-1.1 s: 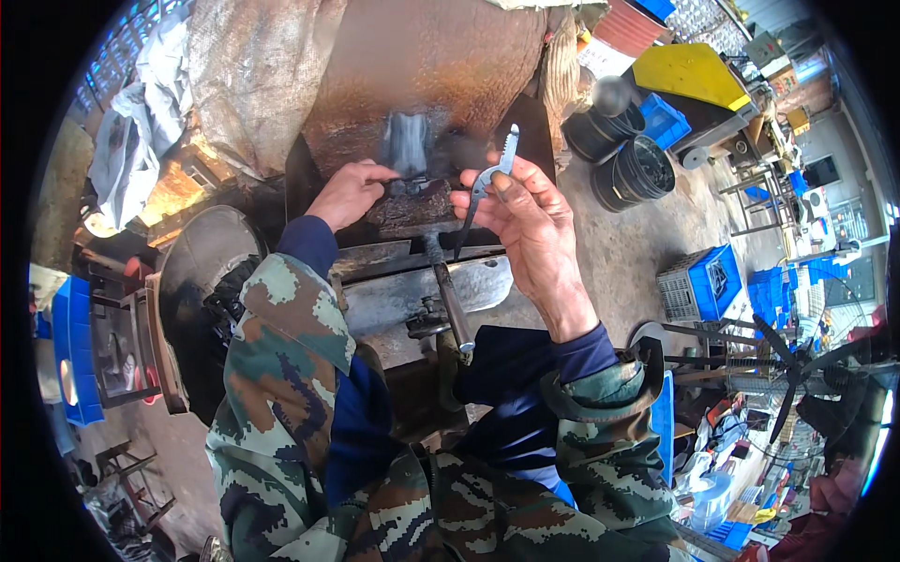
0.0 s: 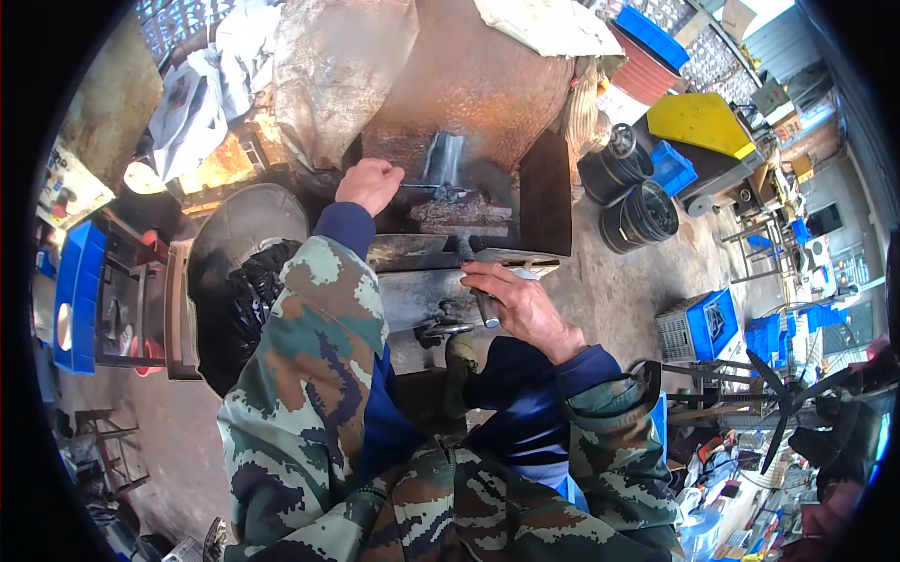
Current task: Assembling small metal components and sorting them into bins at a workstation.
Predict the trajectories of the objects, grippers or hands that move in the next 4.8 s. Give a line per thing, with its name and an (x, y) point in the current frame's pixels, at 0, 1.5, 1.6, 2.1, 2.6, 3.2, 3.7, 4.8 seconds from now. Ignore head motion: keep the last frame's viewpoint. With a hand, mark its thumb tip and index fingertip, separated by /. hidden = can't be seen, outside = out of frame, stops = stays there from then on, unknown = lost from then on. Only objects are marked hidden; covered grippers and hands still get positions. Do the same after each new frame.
steel plier half with shiny tip: (517, 274) (518, 88) (524, 89) (515, 84) stops
thin steel plier half: (429, 187) (399, 130) (402, 130) stops
metal clamp lever handle: (482, 296) (494, 80) stops
left hand: (398, 172)/(390, 177) (441, 137)/(438, 141) (443, 132)/(442, 136) (252, 302)/(251, 299) (263, 366)/(257, 358) (275, 377)/(270, 369) (243, 354)/(242, 347) (259, 324)/(266, 324)
right hand: (499, 302)/(471, 281) (489, 89)/(490, 90) (496, 89)/(497, 89) (487, 84)/(490, 86) stops

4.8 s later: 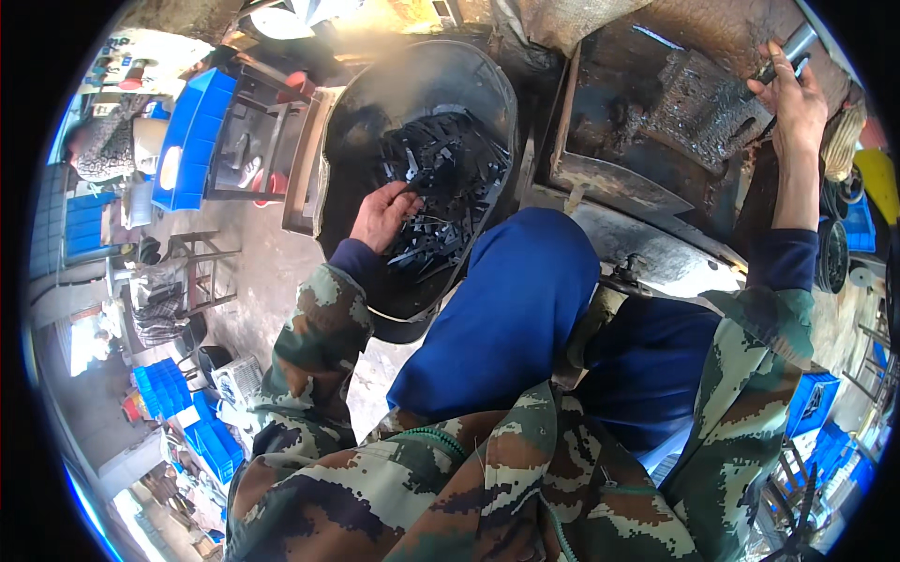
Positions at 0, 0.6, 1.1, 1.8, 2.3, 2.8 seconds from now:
steel plier half with shiny tip: (799, 67) (798, 67) (798, 67) (796, 68) (795, 65) (819, 83)
dark steel plier half: (413, 187) (391, 172) (419, 216) (407, 202) outside (801, 73)
left hand: (408, 198)/(416, 198) (387, 187)/(398, 185) (412, 200)/(430, 208) (402, 188)/(414, 202) (566, 21)/(599, 15) (810, 87)/(810, 94)
right hand: (771, 49)/(770, 49) (768, 47)/(770, 49) (771, 44)/(764, 43) (769, 48)/(766, 46) (766, 46)/(769, 43) (790, 86)/(784, 80)

